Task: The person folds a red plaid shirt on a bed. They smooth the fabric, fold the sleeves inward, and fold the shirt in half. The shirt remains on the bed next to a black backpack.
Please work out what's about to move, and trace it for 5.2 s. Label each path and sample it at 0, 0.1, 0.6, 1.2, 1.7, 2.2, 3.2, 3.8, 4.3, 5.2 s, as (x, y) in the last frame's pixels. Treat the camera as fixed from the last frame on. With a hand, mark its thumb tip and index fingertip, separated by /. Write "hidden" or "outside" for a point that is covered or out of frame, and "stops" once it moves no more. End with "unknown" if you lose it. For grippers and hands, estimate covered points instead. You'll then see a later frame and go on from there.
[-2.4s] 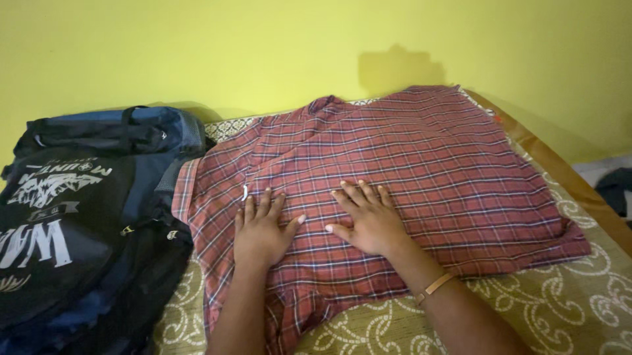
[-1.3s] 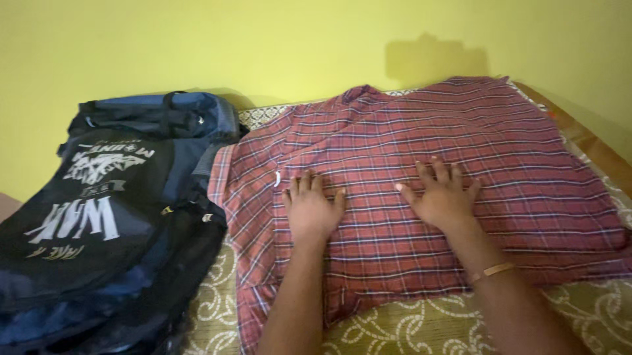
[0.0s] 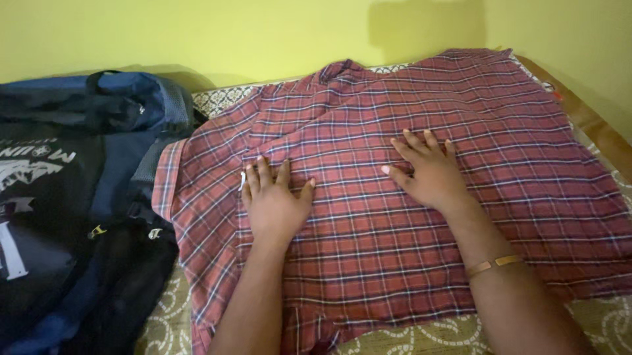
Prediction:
left hand: (313, 183)/(283, 160) (312, 182)/(283, 160) (311, 183)/(282, 161) (357, 196)/(340, 165) (352, 199)/(333, 165) (345, 188)/(335, 170) (323, 187)/(318, 175) (256, 191)/(229, 164) (293, 193)/(269, 160) (347, 197)/(326, 173)
right hand: (387, 172)/(396, 140) (386, 171)/(396, 139) (387, 172)/(397, 139) (355, 195)/(347, 162) (446, 150)/(472, 125) (384, 175)/(393, 140) (390, 173)/(416, 133) (334, 218)/(335, 173) (335, 218)/(338, 171) (462, 194)/(471, 157)

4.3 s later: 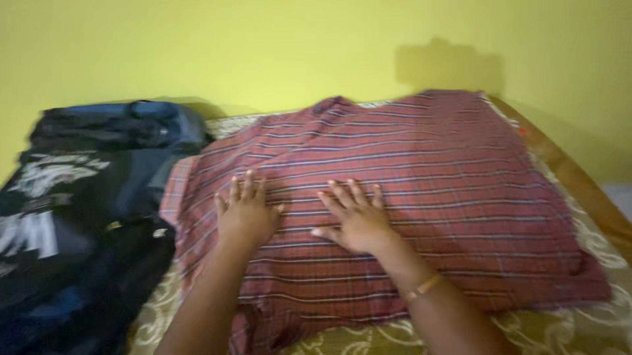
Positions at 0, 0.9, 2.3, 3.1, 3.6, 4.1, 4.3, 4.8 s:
red plaid shirt: (380, 202) (380, 202) (380, 202) (356, 198) (357, 198) (365, 201) stops
left hand: (281, 208)/(262, 178) (328, 214)/(312, 192) stops
right hand: (315, 232)/(322, 191) (431, 217)/(441, 185) (397, 292)/(398, 246) (596, 308)/(590, 282) (622, 303)/(611, 285) (408, 286)/(410, 235) (457, 267)/(459, 231) (545, 250)/(552, 217)

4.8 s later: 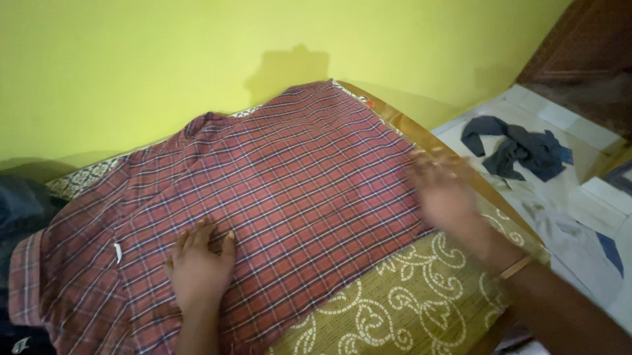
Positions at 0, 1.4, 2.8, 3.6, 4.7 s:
red plaid shirt: (257, 209) (257, 209) (271, 220) (255, 211) (256, 191)
left hand: (231, 237)/(207, 222) (242, 240)/(211, 220) outside outside (145, 342)/(114, 344)
right hand: (416, 196)/(412, 168) (343, 168)/(360, 139) (238, 269)/(227, 235) (240, 282)/(219, 255) (270, 239)/(246, 234)

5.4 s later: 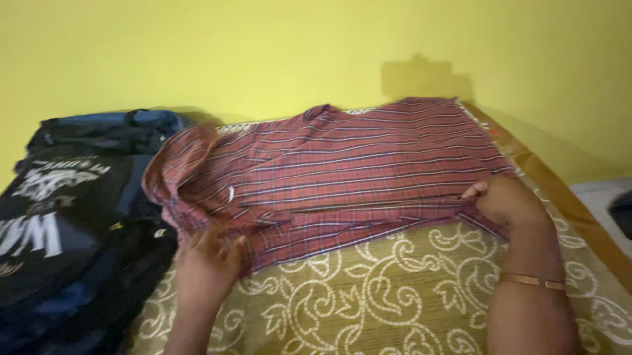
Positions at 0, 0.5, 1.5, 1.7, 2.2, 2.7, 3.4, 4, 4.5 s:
red plaid shirt: (346, 177) (351, 176) (359, 183) (367, 169) (353, 172) stops
left hand: (241, 241)/(226, 231) (272, 230)/(277, 192) (200, 288)/(199, 275) (210, 173)/(211, 158) (204, 223)/(189, 220) (202, 229)/(194, 235) (183, 250)/(178, 245) (201, 236)/(186, 231) (336, 223)/(327, 204)
right hand: (482, 200)/(467, 198) (499, 219)/(495, 204) (528, 206)/(524, 195) (528, 166)/(541, 154) (509, 183)/(529, 175) (533, 173)/(535, 166) (507, 191)/(518, 174) (502, 187)/(517, 172) (494, 181)/(505, 165)

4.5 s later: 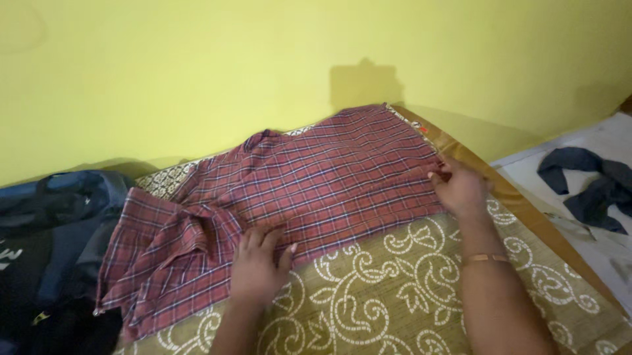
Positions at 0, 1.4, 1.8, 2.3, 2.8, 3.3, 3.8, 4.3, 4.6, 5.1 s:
red plaid shirt: (296, 199) (298, 192) (297, 196) (298, 196) (298, 188) (299, 187) (302, 187) (297, 188) (292, 187) (281, 194)
left hand: (290, 250)/(278, 232) (292, 241)/(272, 230) (302, 264)/(286, 236) (299, 262)/(283, 235) (298, 258)/(281, 236) (287, 249)/(282, 241) (293, 249)/(288, 237) (287, 257)/(280, 240) (288, 260)/(280, 241) (292, 259)/(285, 242)
right hand: (430, 175)/(436, 159) (468, 151)/(474, 155) (445, 215)/(460, 221) (446, 208)/(456, 211) (462, 161)/(463, 163) (472, 168)/(477, 161) (457, 168)/(474, 169) (323, 209)/(328, 175) (333, 213)/(336, 182) (341, 210)/(348, 180)

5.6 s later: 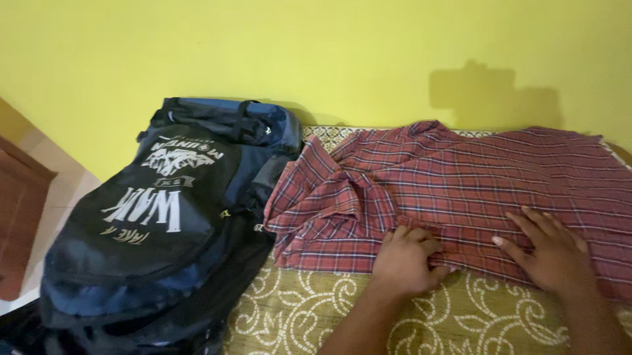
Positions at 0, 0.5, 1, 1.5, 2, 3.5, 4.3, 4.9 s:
red plaid shirt: (449, 199) (449, 199) (449, 199) (456, 201) (466, 169) (456, 213) (445, 207) (469, 208)
left hand: (446, 272)/(437, 248) (441, 264)/(434, 251) (442, 249)/(433, 240) (295, 201)/(263, 188) outside/(458, 323) (307, 202)/(298, 201) (213, 182)/(231, 187) (331, 229)/(329, 222)
right hand: (498, 244)/(516, 212) (488, 238)/(501, 213) (480, 253)/(485, 229) (475, 248)/(479, 224) (478, 244)/(481, 222) (459, 304)/(451, 307) (430, 273)/(427, 267) outside

